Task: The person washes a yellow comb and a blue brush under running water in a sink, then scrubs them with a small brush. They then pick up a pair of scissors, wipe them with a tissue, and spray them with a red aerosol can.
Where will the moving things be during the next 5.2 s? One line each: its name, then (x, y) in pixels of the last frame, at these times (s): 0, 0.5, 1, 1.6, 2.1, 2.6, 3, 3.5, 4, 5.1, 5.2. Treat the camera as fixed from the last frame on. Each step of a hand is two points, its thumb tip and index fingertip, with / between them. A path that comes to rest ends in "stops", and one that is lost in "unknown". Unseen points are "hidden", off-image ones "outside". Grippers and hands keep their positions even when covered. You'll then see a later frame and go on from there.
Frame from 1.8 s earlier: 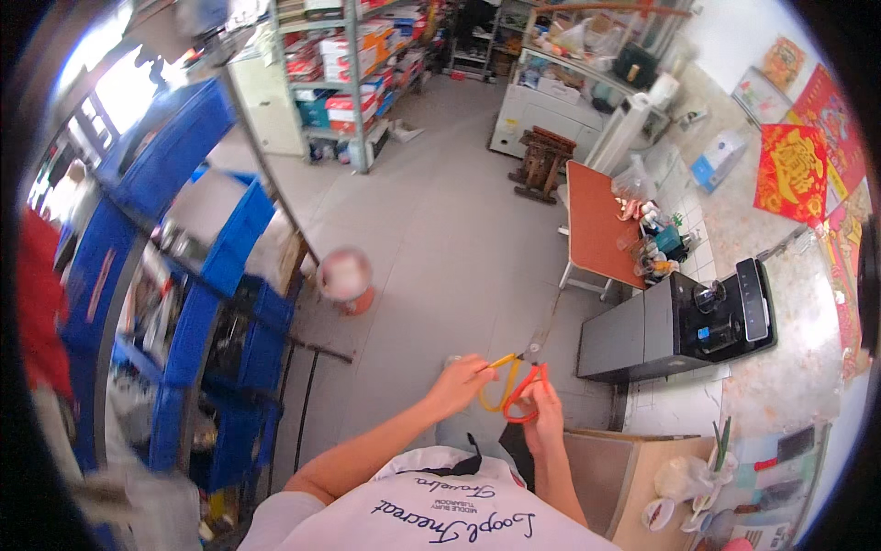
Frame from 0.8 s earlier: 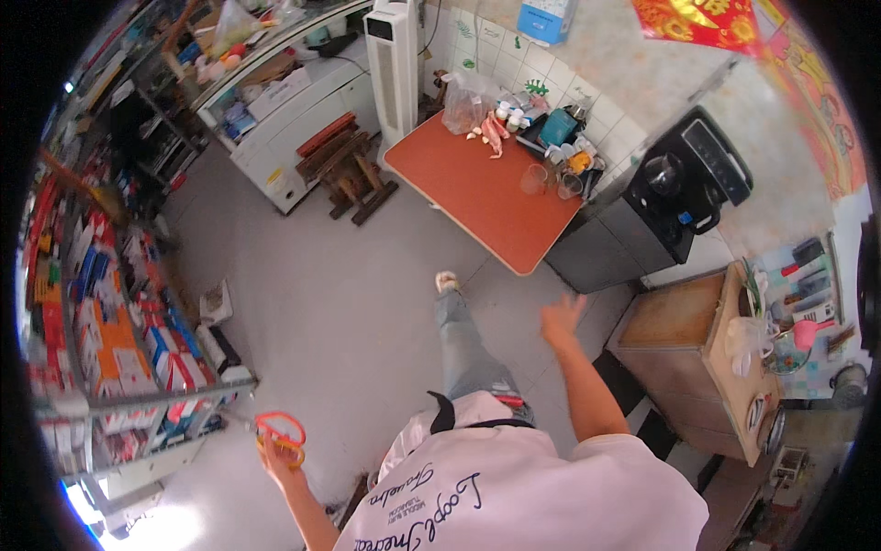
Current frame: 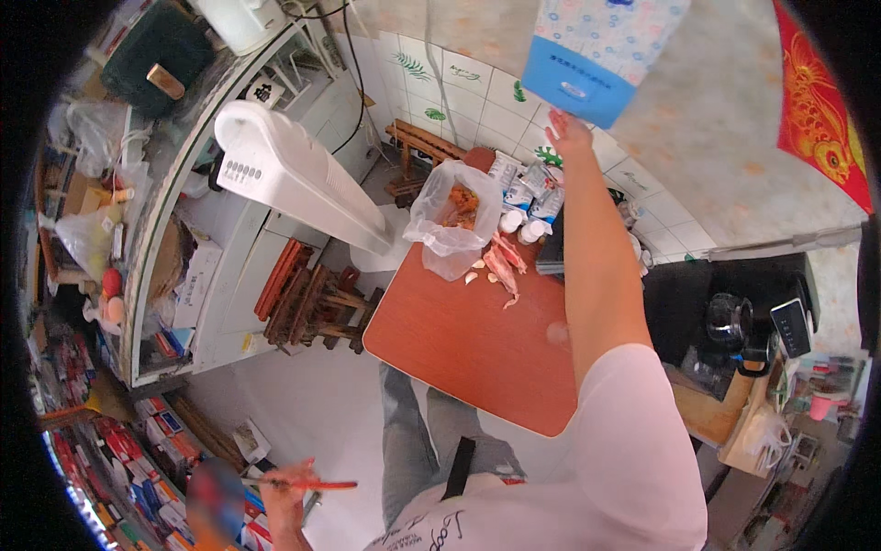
large scissors with yellow and orange handles: (296, 484) (607, 130) (580, 97) (394, 119) (438, 104) (494, 109) (547, 141) (556, 119) (507, 111) outside outside
white tissue: hidden hidden hidden hidden (519, 138) (552, 194) (580, 241) (588, 250) (585, 374) outside outside
blue and white tissue pack: (595, 58) (595, 58) (571, 55) (566, 75) (562, 76) (607, 107) (646, 144) (638, 131) (595, 59) stops
left hand: (305, 488)/(299, 472) (602, 142)/(602, 143) (576, 96)/(579, 91) (390, 123)/(402, 114) (434, 103)/(452, 99) (484, 98)/(501, 107) (536, 119)/(555, 134) (551, 92)/(560, 106) (496, 101)/(507, 106) outside outside
right hand: (554, 110)/(555, 108) (560, 153)/(555, 151) (570, 161)/(566, 158) (565, 112)/(537, 99) (536, 136)/(526, 131) (567, 197)/(555, 183) (592, 240)/(585, 216) (600, 298)/(596, 255) (612, 423)/(603, 391) outside outside

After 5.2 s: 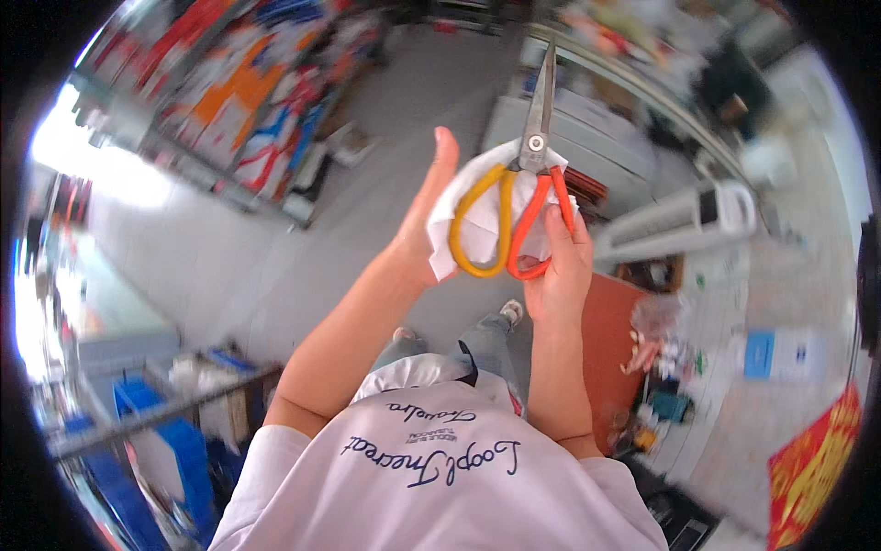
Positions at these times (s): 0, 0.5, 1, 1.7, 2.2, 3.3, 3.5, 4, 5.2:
large scissors with yellow and orange handles: (522, 186) (214, 217) (149, 258) (67, 280) (65, 291) (72, 311) (79, 314) (94, 316) (90, 302)
white tissue: (475, 207) (214, 221) (146, 284) (70, 309) (69, 309) (72, 318) (74, 311) (95, 299) (86, 294)
left hand: (440, 132)/(528, 155) (195, 221)/(231, 239) (128, 290)/(142, 266) (62, 319)/(69, 301) (65, 316)/(73, 306) (70, 327)/(73, 323) (76, 326)/(80, 327) (93, 316)/(93, 322) (88, 305)/(90, 308)
right hand: (557, 214)/(546, 195) (222, 229)/(226, 208) (145, 249)/(148, 256) (63, 271)/(67, 278) (61, 283)/(65, 290) (66, 303)/(69, 311) (74, 306)/(78, 315) (90, 293)/(93, 299) (81, 298)/(87, 304)

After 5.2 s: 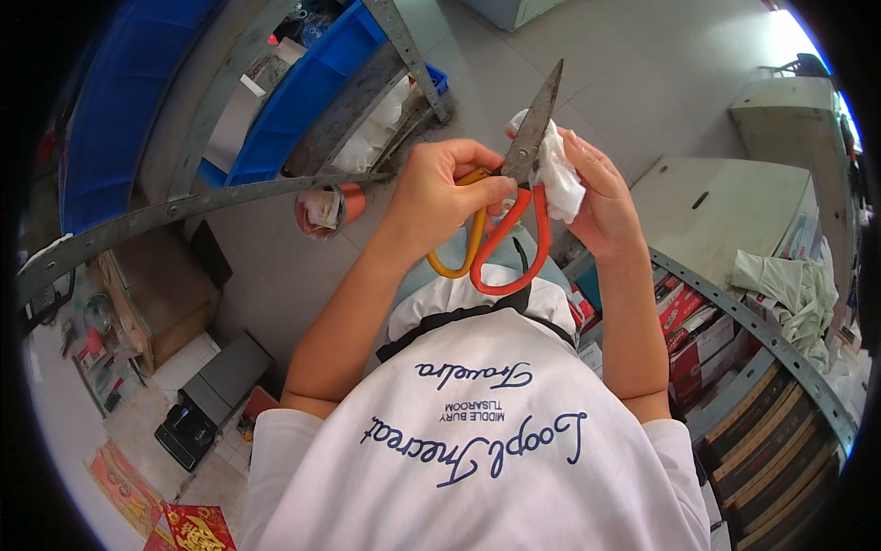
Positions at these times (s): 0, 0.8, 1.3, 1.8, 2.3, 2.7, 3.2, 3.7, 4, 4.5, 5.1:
large scissors with yellow and orange handles: (509, 202) (493, 205) (505, 153) (468, 99) (475, 86) (504, 72) (510, 114) (544, 155) (573, 126) (612, 43) outside
white tissue: (556, 168) (655, 111) (555, 141) (594, 145) (583, 164) (515, 165) (569, 136) (586, 197) (615, 162) (635, 65) (743, 19)
left hand: (509, 186)/(503, 173) (499, 186)/(496, 178) (514, 133)/(506, 130) (449, 66)/(447, 71) (452, 57)/(455, 67) (475, 48)/(475, 59) (506, 94)/(505, 102) (542, 129)/(540, 141) (572, 107)/(566, 116) (615, 32)/(615, 38) outside
right hand: (562, 140)/(541, 127) (644, 102)/(625, 94) (553, 152)/(542, 140) (574, 165)/(573, 142) (573, 184)/(576, 160) (543, 155)/(528, 150) (577, 148)/(579, 126) (603, 175)/(584, 190) (620, 153)/(602, 158) (641, 62)/(635, 63) (748, 18)/(738, 13)

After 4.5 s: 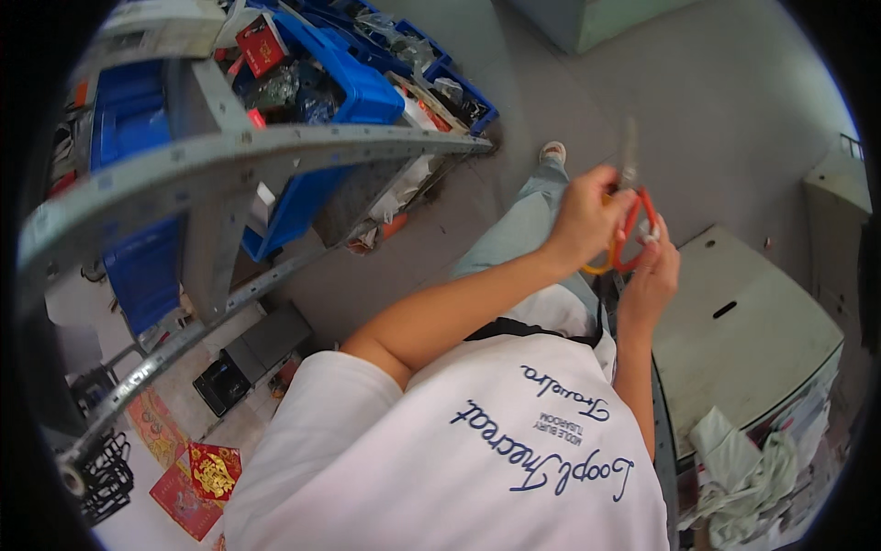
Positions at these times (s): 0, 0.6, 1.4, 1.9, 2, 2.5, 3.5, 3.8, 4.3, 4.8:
large scissors with yellow and orange handles: (626, 209) hidden hidden outside outside (572, 21) (602, 33) (602, 38) (612, 30) outside
white tissue: (651, 234) (842, 170) hidden (693, 5) (665, 22) (648, 52) (675, 64) (673, 67) (682, 62) (695, 57)
red aerosol can: hidden hidden hidden (422, 79) (422, 79) (419, 99) (427, 107) (431, 107) (439, 117) (444, 89)

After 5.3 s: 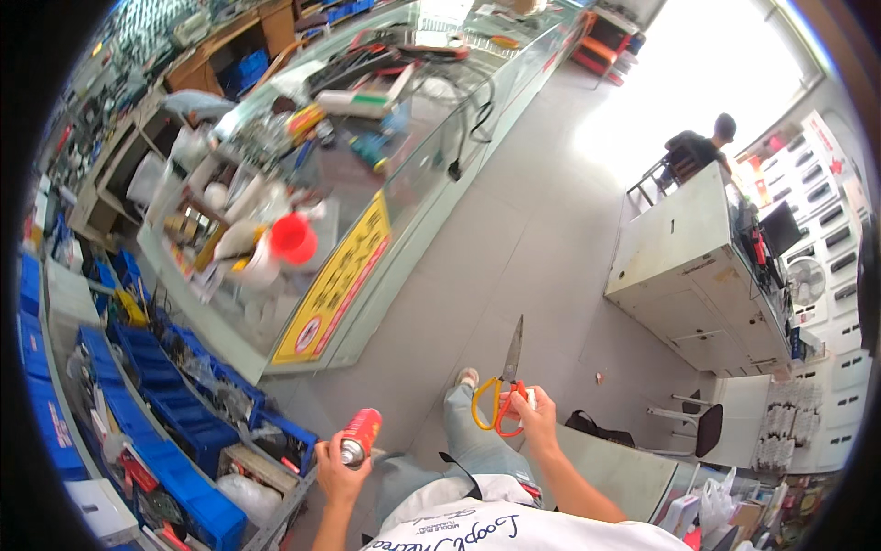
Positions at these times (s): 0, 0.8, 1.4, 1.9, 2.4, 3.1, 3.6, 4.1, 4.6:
large scissors with yellow and orange handles: (504, 390) (626, 104) (537, 11) outside outside (497, 28) (583, 32) (639, 54) (653, 58)
white tissue: (530, 399) (643, 168) (531, 31) (516, 27) hidden hidden hidden hidden hidden
red aerosol can: (359, 437) (585, 41) outside outside outside (585, 11) (610, 28) (660, 58) (662, 61)
left hand: (368, 462)/(343, 435) (570, 88)/(580, 60) (527, 8)/outside outside (556, 3)/outside (491, 28)/(488, 31) (575, 39)/(574, 36) (620, 58)/(623, 57) (634, 53)/(642, 60)
right hand: (516, 394)/(515, 393) (634, 159)/(630, 164) (525, 31)/(526, 37) (511, 27)/(512, 20) (552, 15)/(548, 5) (599, 32)/(584, 33) (625, 44)/(605, 49) (666, 70)/(650, 73) (670, 71)/(655, 76)

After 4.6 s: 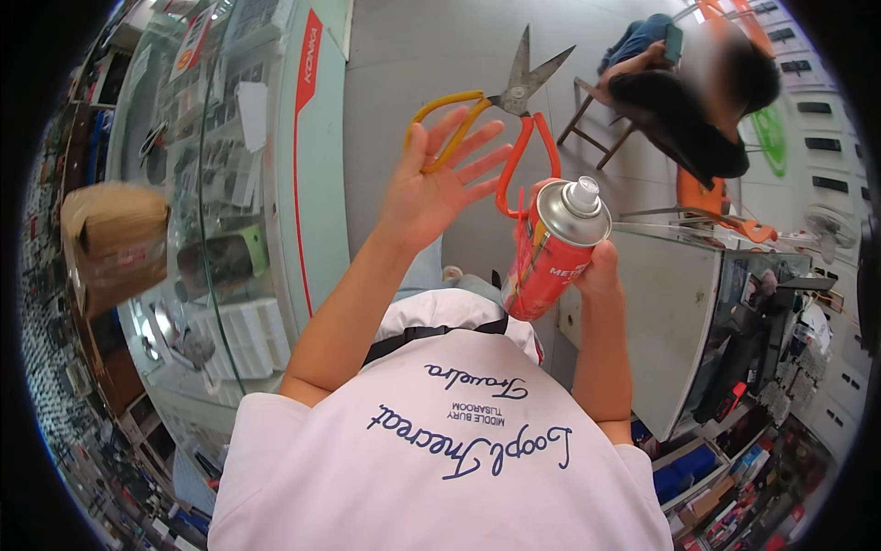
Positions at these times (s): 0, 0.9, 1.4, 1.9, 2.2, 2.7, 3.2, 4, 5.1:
large scissors with yellow and orange handles: (507, 117) outside outside outside outside outside outside outside outside
red aerosol can: (556, 249) (494, 23) outside outside outside outside outside outside (480, 51)
left hand: (410, 123)/(463, 107) outside/(434, 3) outside (506, 22)/outside (513, 8)/outside outside (476, 14)/(450, 13) outside/(417, 2) outside
right hand: (607, 244)/(539, 195) (514, 1)/(501, 8) outside outside outside outside outside outside (482, 3)/(469, 25)

